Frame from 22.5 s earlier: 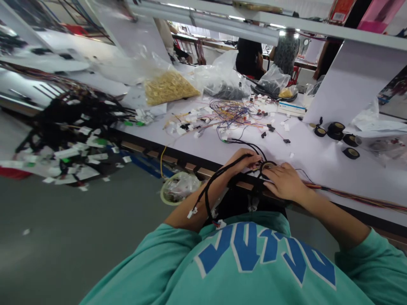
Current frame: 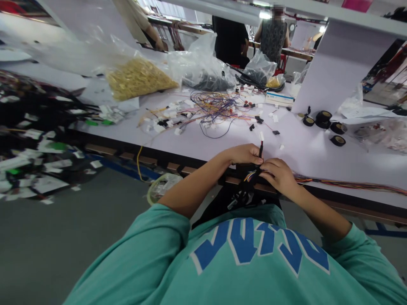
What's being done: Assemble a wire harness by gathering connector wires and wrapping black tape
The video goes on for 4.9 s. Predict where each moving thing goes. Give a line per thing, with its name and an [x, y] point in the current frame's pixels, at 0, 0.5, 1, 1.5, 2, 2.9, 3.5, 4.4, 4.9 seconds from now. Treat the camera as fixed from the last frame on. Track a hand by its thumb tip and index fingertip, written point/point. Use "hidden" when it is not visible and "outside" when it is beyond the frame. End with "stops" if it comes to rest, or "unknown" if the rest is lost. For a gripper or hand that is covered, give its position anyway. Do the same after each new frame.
black tape roll: hidden [252, 175] hidden hidden hidden [295, 139] stops
black-taped wire harness with white connectors: [258, 169] [256, 169] [259, 170] [257, 157] [255, 158] [261, 145] [258, 147] [251, 159] [232, 154]
left hand: [264, 166]/[259, 166] [264, 166]/[257, 168] [263, 166]/[261, 169] [261, 154]/[258, 159] [259, 154]/[256, 158] unknown
right hand: [259, 173]/[258, 171] [263, 188]/[252, 186] [266, 165]/[259, 163] [263, 152]/[263, 154] [284, 129]/[284, 131] [250, 148]/[251, 156] [251, 159]/[254, 153] [245, 152]/[248, 147] [231, 152]/[225, 149]

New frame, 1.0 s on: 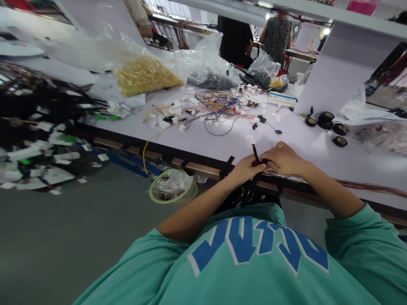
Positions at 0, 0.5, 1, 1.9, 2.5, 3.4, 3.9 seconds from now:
black-taped wire harness with white connectors: [261, 168] [260, 155] [257, 156] [264, 143] [261, 145] [253, 156] [234, 151]
left hand: [265, 164]/[263, 167] [263, 152]/[260, 157] [261, 153]/[258, 156] unknown
right hand: [268, 163]/[261, 161] [265, 151]/[265, 153] [287, 129]/[286, 131] [253, 146]/[253, 154] [253, 156]/[256, 151] [247, 150]/[250, 145] [234, 150]/[228, 147]

